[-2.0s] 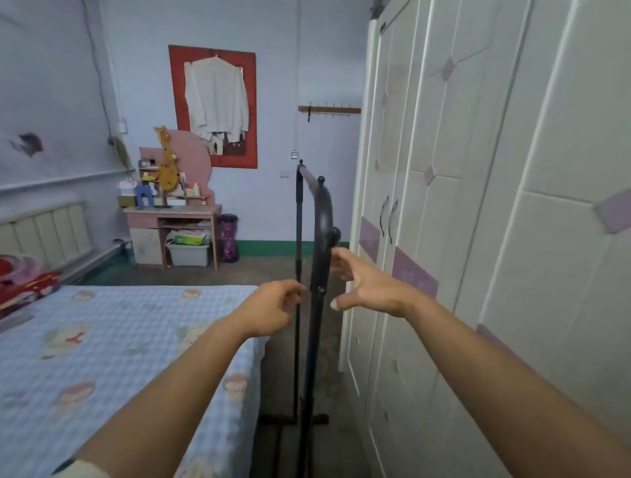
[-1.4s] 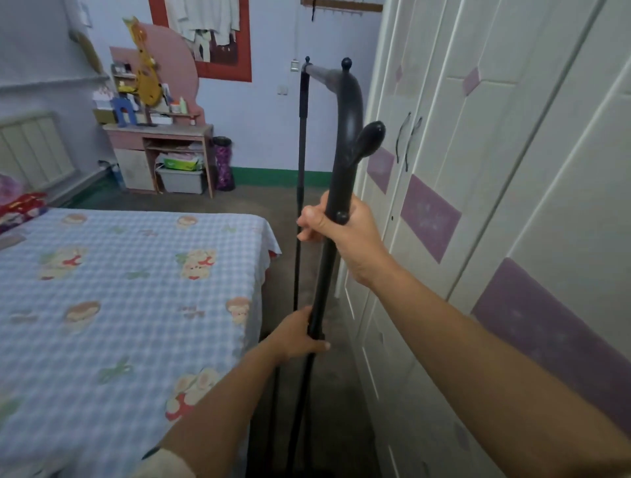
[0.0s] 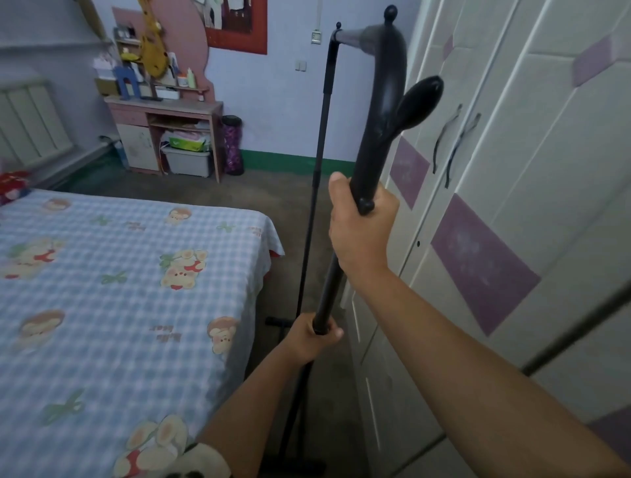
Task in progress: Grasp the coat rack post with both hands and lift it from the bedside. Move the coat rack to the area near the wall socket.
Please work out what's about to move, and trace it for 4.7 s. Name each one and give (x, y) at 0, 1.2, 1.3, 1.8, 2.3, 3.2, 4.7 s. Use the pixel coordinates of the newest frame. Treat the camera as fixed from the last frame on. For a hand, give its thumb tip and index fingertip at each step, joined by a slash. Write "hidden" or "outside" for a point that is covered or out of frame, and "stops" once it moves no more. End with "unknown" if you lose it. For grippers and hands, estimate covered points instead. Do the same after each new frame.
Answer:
black metal coat rack: (330, 281) (325, 180) (327, 175) (332, 153) (324, 134) (331, 111) (345, 92)
left hand: (342, 332)/(335, 338) (331, 223)/(327, 225) (332, 216)/(329, 218) (337, 190)/(333, 191) (327, 167)/(324, 165) (334, 139)/(331, 137) (346, 113)/(345, 109)
right hand: (336, 178)/(338, 199) (325, 113)/(328, 129) (328, 109)/(330, 124) (333, 97)/(334, 107) (324, 85)/(325, 92) (332, 73)/(334, 81) (347, 62)/(347, 66)

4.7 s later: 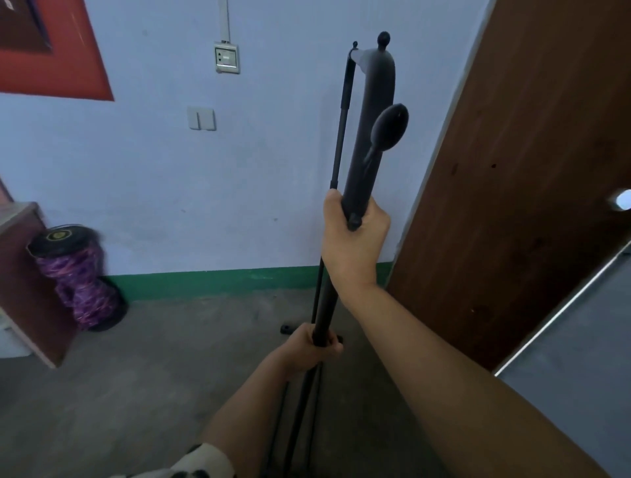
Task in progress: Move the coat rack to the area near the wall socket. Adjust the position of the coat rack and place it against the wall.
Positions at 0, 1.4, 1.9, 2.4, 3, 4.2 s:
black metal coat rack: (328, 291) (307, 192) (295, 179) (275, 163) (265, 150) (246, 137)
left hand: (340, 349)/(336, 352) (301, 238)/(300, 241) (285, 226)/(285, 223) (257, 211)/(258, 204) (224, 202)/(221, 197) (198, 173)/(190, 167)
right hand: (333, 194)/(334, 215) (288, 117)/(290, 129) (266, 109)/(271, 119) (230, 101)/(239, 107) (196, 104)/(199, 98) (167, 92)/(169, 83)

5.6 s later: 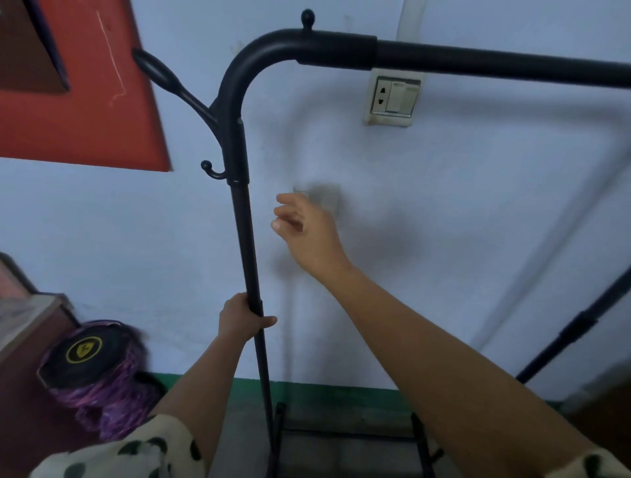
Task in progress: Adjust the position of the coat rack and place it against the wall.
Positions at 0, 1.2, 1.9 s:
black metal coat rack: (394, 276) (435, 298) (560, 318)
left hand: (277, 320)/(259, 311) (510, 355)/(488, 338) outside
right hand: (277, 222)/(278, 199) (568, 311)/(559, 310) (585, 319)/(583, 311)

